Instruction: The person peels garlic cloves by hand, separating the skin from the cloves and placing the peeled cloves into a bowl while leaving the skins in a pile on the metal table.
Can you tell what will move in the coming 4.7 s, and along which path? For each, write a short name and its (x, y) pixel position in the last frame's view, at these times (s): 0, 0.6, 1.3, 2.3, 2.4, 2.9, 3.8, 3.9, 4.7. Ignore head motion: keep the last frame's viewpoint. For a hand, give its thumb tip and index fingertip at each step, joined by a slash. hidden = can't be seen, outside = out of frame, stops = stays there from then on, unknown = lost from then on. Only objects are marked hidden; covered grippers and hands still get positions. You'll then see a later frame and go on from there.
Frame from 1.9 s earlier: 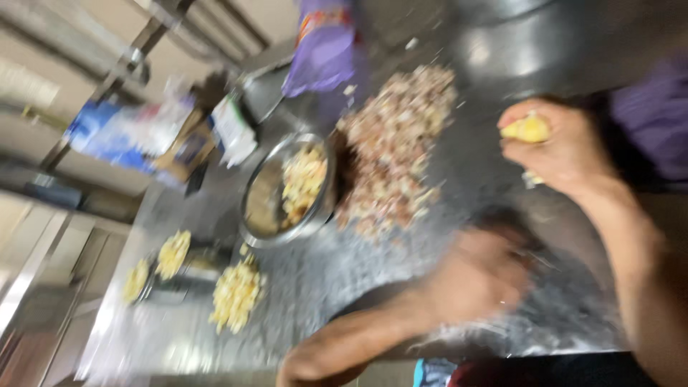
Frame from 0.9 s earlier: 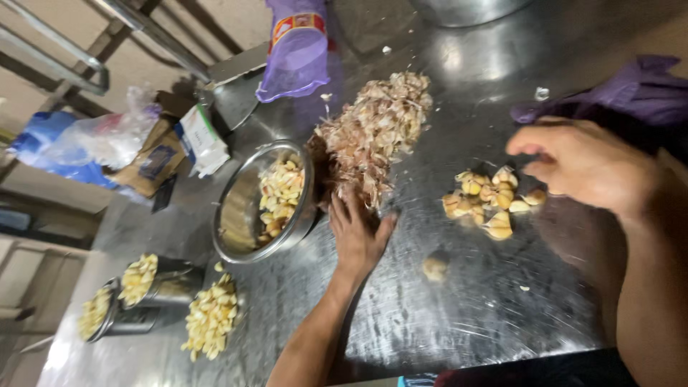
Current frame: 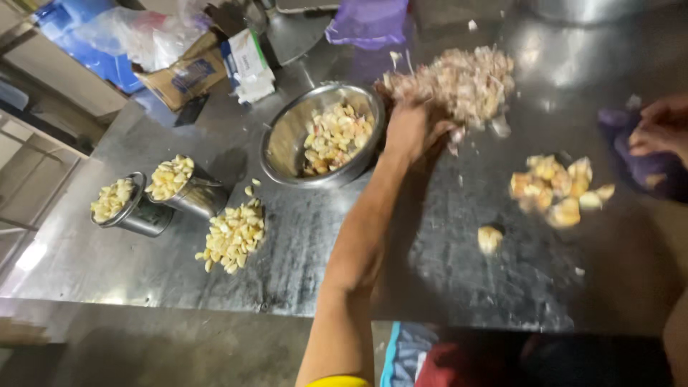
pile of papery garlic skins: (457, 86) (455, 121) stops
small cluster of garlic cloves: (489, 239) (489, 239) (489, 239) (507, 261) (503, 259) (476, 199) (477, 197) (481, 195) (483, 192)
single pale garlic clove: hidden (470, 188) (470, 197) (520, 191) (521, 195) (507, 196) (506, 197) (505, 197) (499, 194)
purple cloth: (648, 156) (673, 172) stops
left hand: (444, 105)/(435, 92) (454, 190)/(463, 189) (457, 201)/(459, 197) (497, 259)/(499, 234) (506, 278)/(514, 250) (461, 194)/(479, 201) (463, 205)/(464, 199) (456, 198)/(459, 196) (451, 195)/(460, 190)
right hand: (639, 175)/(639, 168) (479, 188)/(471, 176) (476, 202)/(471, 186) (507, 175)/(501, 170) (505, 177)/(499, 171) (480, 215)/(465, 190) (472, 208)/(469, 190) (475, 210)/(473, 190) (473, 209)/(475, 185)

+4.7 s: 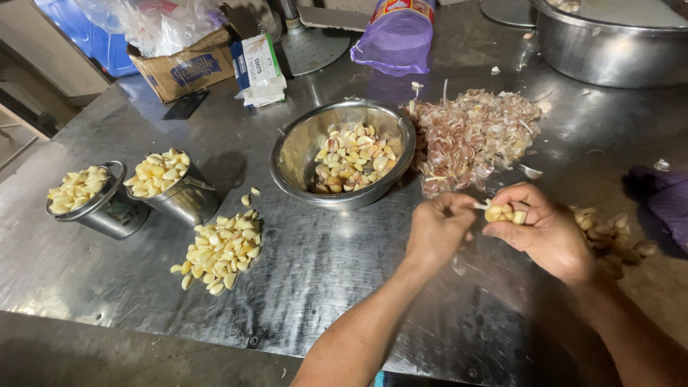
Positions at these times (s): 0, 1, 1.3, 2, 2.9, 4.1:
left hand: (467, 214)/(475, 209) (458, 208)/(463, 199) (479, 219)/(480, 215) (487, 221)/(484, 203) (486, 219)/(487, 210) (467, 207)/(471, 211)

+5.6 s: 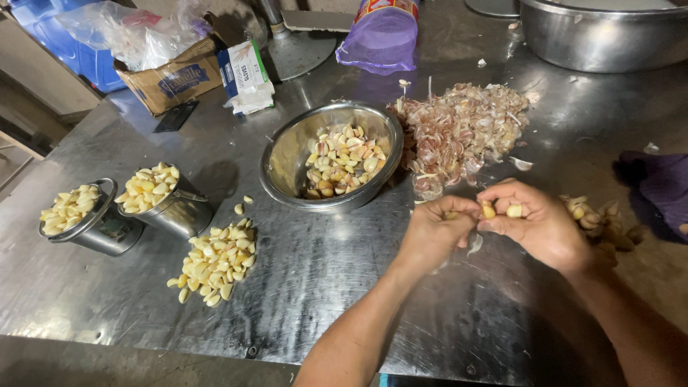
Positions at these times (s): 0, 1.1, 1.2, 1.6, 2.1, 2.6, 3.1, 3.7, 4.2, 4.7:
single pale garlic clove: (515, 211) (506, 201) (505, 206) (519, 214) (521, 213) (502, 218) (506, 217) (513, 218) (515, 211) (516, 205)
left hand: (472, 219)/(475, 216) (473, 211)/(479, 206) (476, 209)/(481, 203) (473, 213)/(476, 209) (449, 204)/(453, 199) (465, 217)/(466, 209) (467, 208)/(468, 203) (442, 197)/(447, 199) (464, 215)/(467, 208) (464, 215)/(466, 210)

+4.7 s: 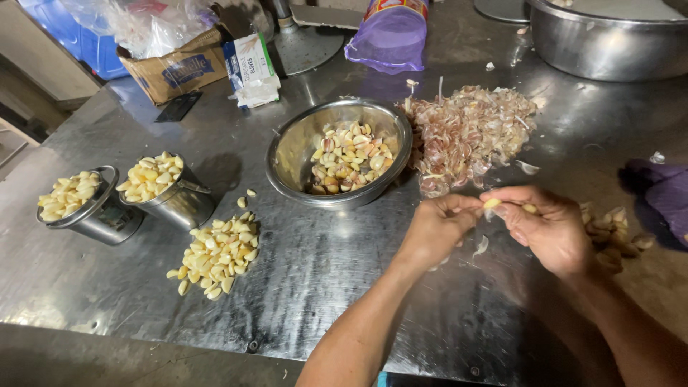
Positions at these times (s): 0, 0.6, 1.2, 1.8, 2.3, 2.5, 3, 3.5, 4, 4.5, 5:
small cluster of garlic cloves: (491, 204) (484, 219) (470, 223) (457, 227) (461, 219) (462, 220) (460, 227) (461, 217) (461, 218) (457, 212) (454, 208)
single pale garlic clove: (530, 209) (515, 238) (591, 179) hidden hidden hidden hidden hidden hidden hidden hidden
partly peeled garlic chunk: hidden hidden hidden (559, 226) (504, 225) (505, 219) (501, 214) (502, 216) (493, 217) (493, 216) (500, 208)
left hand: (476, 216)/(478, 212) (477, 217)/(480, 216) (449, 194)/(449, 196) (461, 193)/(474, 207) (490, 219)/(491, 218) (491, 223)/(494, 221) (473, 217)/(479, 213) (490, 218)/(492, 216) (479, 220)/(483, 214) (479, 214)/(481, 214) (480, 206)/(483, 208)
right hand: (503, 211)/(492, 197) (497, 213)/(478, 207) (565, 177)/(558, 168) (546, 247)/(558, 223) (511, 229)/(497, 221) (514, 223)/(497, 210) (522, 215)/(493, 207) (511, 212)/(495, 206) (502, 215)/(489, 210) (495, 220)/(487, 219) (513, 202)/(500, 197)

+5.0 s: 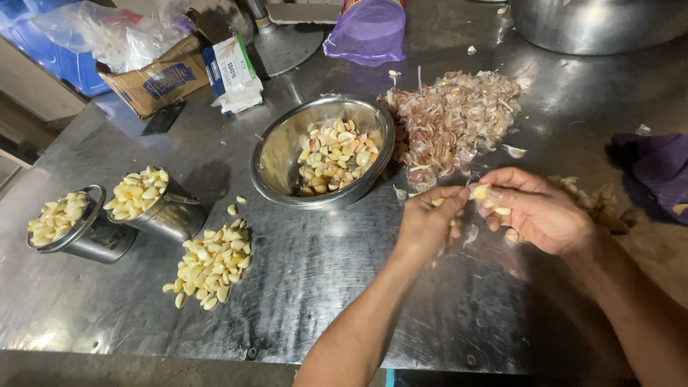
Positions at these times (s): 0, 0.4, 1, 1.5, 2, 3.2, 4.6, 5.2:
small cluster of garlic cloves: (437, 201) (440, 203) (442, 205) (443, 206) (415, 194) (449, 209) hidden hidden
partly peeled garlic chunk: (484, 197) (493, 209) (479, 206) (476, 215) (486, 195) (484, 204) (479, 191) (478, 205)
peeled yellow garlic clove: hidden hidden hidden (490, 224) (514, 254) stops
left hand: (462, 197)/(466, 198) (464, 199)/(468, 201) (465, 211)/(467, 203) (464, 206)/(465, 207) (431, 189)/(438, 189) (472, 206)/(474, 204) (440, 198)/(445, 199) (464, 226)/(475, 223)
right hand: (496, 190)/(482, 186) (498, 187)/(479, 200) (484, 204)/(469, 191) (478, 206)/(469, 206) (501, 190)/(483, 177) (493, 206)/(483, 196) (498, 197)/(476, 178) (483, 219)/(467, 191)

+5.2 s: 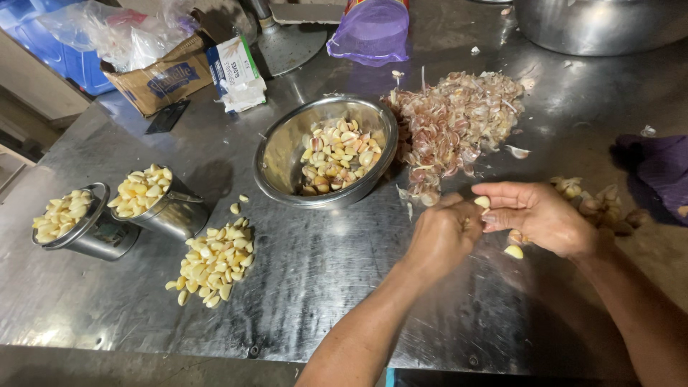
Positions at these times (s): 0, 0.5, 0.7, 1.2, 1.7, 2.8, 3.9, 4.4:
small cluster of garlic cloves: hidden hidden hidden (455, 214) (433, 205) (475, 239) hidden hidden
partly peeled garlic chunk: (483, 204) (482, 206) (483, 210) (492, 209) (505, 195) (479, 210) hidden hidden
left hand: (469, 225)/(480, 222) (473, 221)/(479, 215) (470, 224)/(474, 218) (472, 218)/(472, 212) (455, 197)/(457, 200) (486, 207)/(493, 213) (429, 189)/(437, 189) (506, 327)/(511, 299)
right hand: (488, 218)/(472, 190) (484, 220)/(474, 192) (482, 225)/(467, 194) (484, 216)/(477, 208) (503, 203)/(492, 184) (498, 200)/(493, 192) (494, 217)/(472, 196) (485, 205)/(470, 191)

